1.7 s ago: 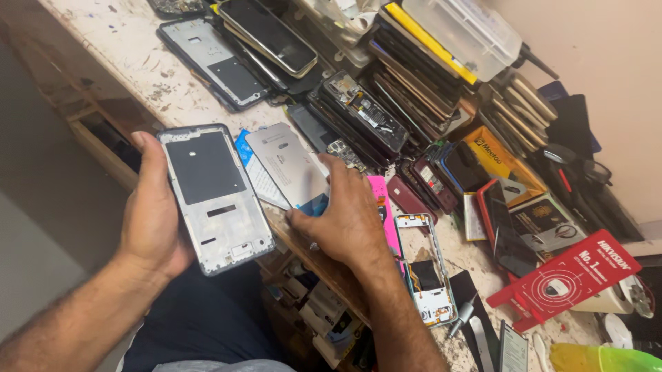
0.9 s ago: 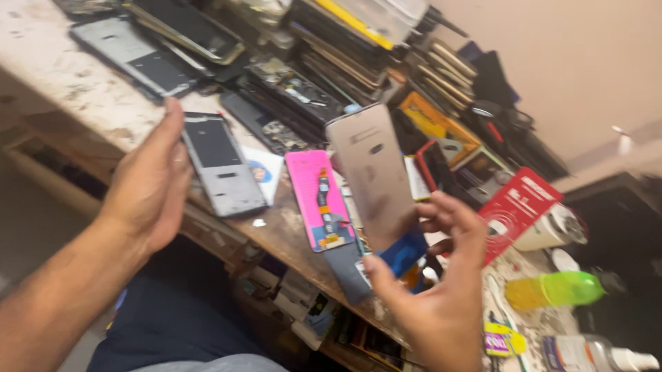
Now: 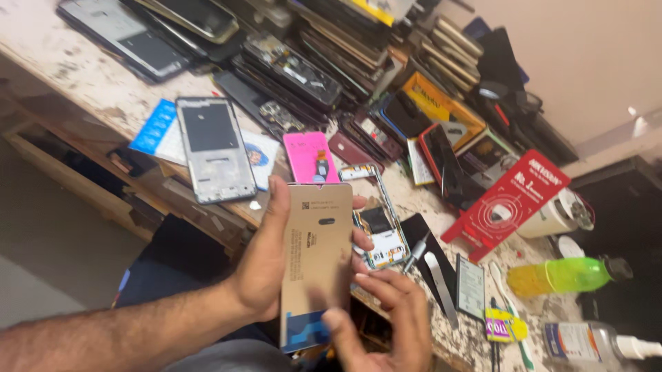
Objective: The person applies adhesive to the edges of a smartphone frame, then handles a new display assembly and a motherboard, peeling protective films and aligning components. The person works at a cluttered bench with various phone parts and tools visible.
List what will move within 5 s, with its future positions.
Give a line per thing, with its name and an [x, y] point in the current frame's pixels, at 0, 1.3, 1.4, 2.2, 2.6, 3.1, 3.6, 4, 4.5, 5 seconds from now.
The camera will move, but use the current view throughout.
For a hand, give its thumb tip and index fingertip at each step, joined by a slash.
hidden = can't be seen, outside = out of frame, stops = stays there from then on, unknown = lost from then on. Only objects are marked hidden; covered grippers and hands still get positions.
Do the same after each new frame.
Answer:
silver-backed display assembly with flex cable: [317, 266] [333, 306] [331, 306] [340, 295] [357, 299] [355, 305] [351, 310] [352, 309] [357, 311] [361, 284]
blue protective film: [306, 331] [293, 359] [291, 358] [304, 350] [334, 360] [332, 366] [330, 369] [329, 366] [333, 367] [347, 340]
left hand: [268, 175]/[362, 201] [339, 222]/[389, 286] [340, 219]/[387, 288] [339, 205]/[400, 274] [340, 215]/[398, 254] [334, 227]/[393, 257] [330, 232]/[382, 259] [331, 235]/[392, 263] [331, 240]/[391, 263] [326, 204]/[405, 235]
right hand: [329, 307]/[363, 278] [405, 255]/[409, 244] [401, 260]/[406, 245] [427, 253]/[433, 239] [380, 282]/[385, 269] [380, 286]/[387, 278] [369, 294]/[371, 283] [374, 298]/[379, 281] [378, 297]/[394, 285] [397, 315]/[409, 319]

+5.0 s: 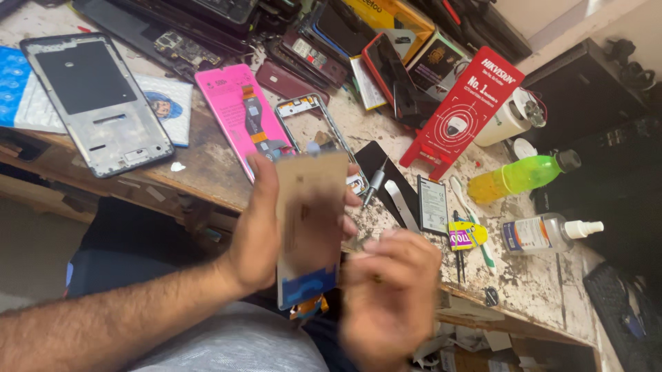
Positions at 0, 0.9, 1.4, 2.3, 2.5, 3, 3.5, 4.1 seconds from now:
silver-backed display assembly with flex cable: [311, 229] [310, 193] [329, 191] [331, 199] [329, 199] [322, 189] [317, 180] [307, 164]
blue protective film: [308, 286] [314, 260] [305, 267] [289, 280] [289, 277] [317, 270] [432, 217] [432, 217]
left hand: [251, 149]/[353, 167] [248, 101]/[342, 126] [289, 103]/[362, 140] [296, 112]/[366, 143] [294, 110]/[364, 145] [286, 89]/[368, 132] [259, 81]/[359, 118] [277, 152]/[303, 93]
right hand: [353, 252]/[365, 254] [412, 239]/[424, 224] [297, 267]/[300, 250] [293, 271]/[296, 257] [295, 264]/[297, 249] [334, 283]/[342, 278] [460, 224]/[484, 203] [311, 316]/[291, 266]

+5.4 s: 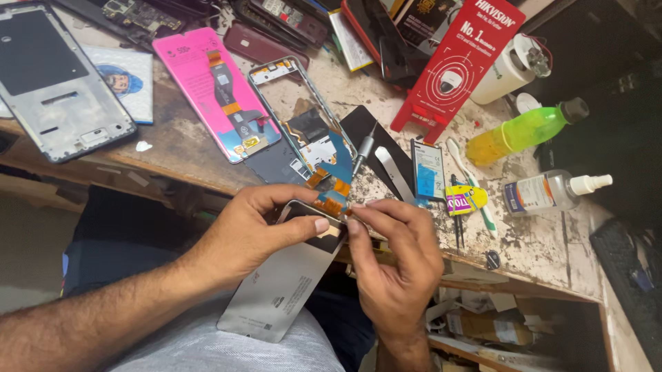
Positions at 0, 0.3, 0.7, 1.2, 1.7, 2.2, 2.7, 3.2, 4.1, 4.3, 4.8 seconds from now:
left hand: [316, 228]/[327, 211] [320, 227]/[333, 215] [322, 224]/[331, 220] [322, 227]/[338, 204] [324, 229]/[340, 211] [322, 225]/[339, 206] [326, 227]/[341, 207] [326, 232]/[341, 210] [320, 229]/[335, 212] [318, 231]/[329, 215] [291, 251]/[317, 202]
right hand: [353, 223]/[362, 210] [343, 218]/[351, 205] [342, 218]/[355, 208] [337, 211]/[344, 195] [339, 214]/[345, 202] [337, 209]/[345, 193] [337, 210]/[339, 201] [337, 207]/[344, 206] [419, 176]/[415, 157] [425, 184]/[424, 157] [345, 217]/[344, 202]

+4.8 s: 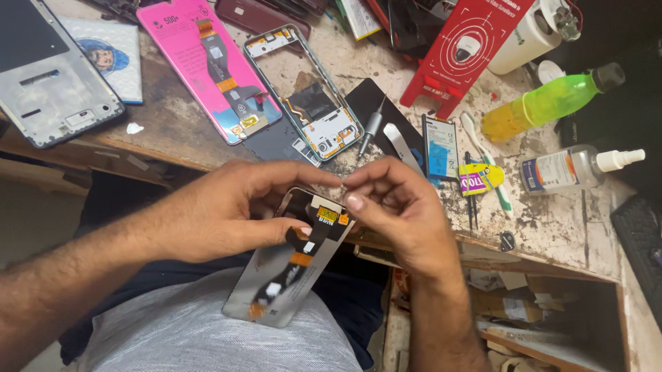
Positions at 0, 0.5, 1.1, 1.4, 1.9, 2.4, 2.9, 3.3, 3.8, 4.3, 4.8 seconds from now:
silver-backed display assembly with flex cable: [289, 257] [286, 261] [286, 264] [284, 265] [281, 268] [275, 268] [366, 196] [341, 208] [357, 79] [333, 89] [310, 102]
left hand: [296, 236]/[323, 185] [316, 181]/[304, 207] [326, 202]/[306, 218] [325, 203]/[301, 217] [318, 209]/[296, 219] [309, 216]/[292, 219] [261, 133]/[282, 140] [243, 157]/[271, 168] [210, 185]/[239, 186] [196, 196]/[220, 196] [131, 188]/[162, 183]
right hand: [353, 201]/[351, 185] [341, 205]/[342, 197] [338, 205]/[341, 199] [336, 206]/[336, 199] [328, 211]/[331, 194] [315, 228]/[326, 185] [337, 205]/[370, 148] [240, 231]/[316, 124] [324, 191]/[333, 97] [284, 210]/[302, 97] [267, 217]/[282, 102]

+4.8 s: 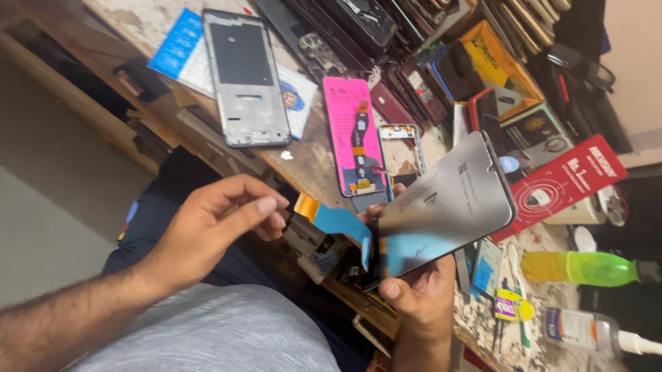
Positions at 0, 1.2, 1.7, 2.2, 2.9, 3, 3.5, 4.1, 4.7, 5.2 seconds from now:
grey and black phone frame: [245, 79] [254, 71] [239, 67] [250, 108] [279, 153] [284, 157] [302, 176] [318, 180] [327, 180] [340, 190]
silver-backed display assembly with flex cable: [443, 209] [381, 93] [398, 92] [470, 122] [424, 197] [415, 201] [438, 217] [440, 233] [442, 246] [443, 250]
left hand: [263, 204]/[280, 207] [221, 89]/[232, 91] [214, 85]/[226, 66] [201, 150]/[272, 82] [265, 225]/[306, 123] [268, 230]/[307, 124] [298, 268]/[319, 131] [308, 282]/[323, 145] [315, 290]/[336, 157] [318, 294]/[339, 153]
right hand: [386, 283]/[404, 190] [402, 116]/[348, 86] [410, 132]/[352, 82] [423, 193]/[406, 131] [375, 275]/[404, 207] [372, 277]/[403, 206] [347, 280]/[405, 195] [332, 274]/[404, 190] [331, 275]/[405, 201] [338, 284]/[410, 202]

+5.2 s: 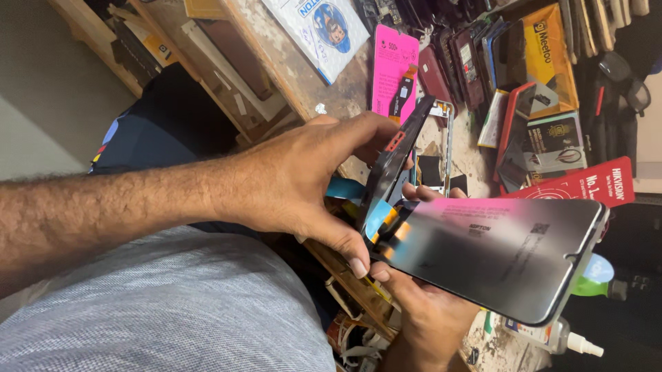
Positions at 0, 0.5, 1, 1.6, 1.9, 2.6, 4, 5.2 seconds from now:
grey and black phone frame: [393, 170] [390, 168] [387, 144] [407, 133] [414, 131] [418, 132] [411, 162] [410, 177]
silver-backed display assembly with flex cable: [486, 253] [498, 188] [452, 166] [443, 164] [447, 167] [459, 164] [468, 180] [465, 172]
left hand: [355, 275]/[401, 130] [378, 254]/[404, 135] [415, 180]/[415, 108] [442, 170]/[426, 96] [451, 163]/[434, 88] [462, 163]/[439, 108] [439, 199]/[438, 125] [420, 240]/[425, 150]
right hand: [368, 265]/[456, 196] [420, 257]/[462, 195] [434, 231]/[443, 206] [431, 231]/[444, 210] [432, 258]/[471, 207] [439, 243]/[452, 237] [448, 256]/[478, 249] [449, 260]/[518, 187]

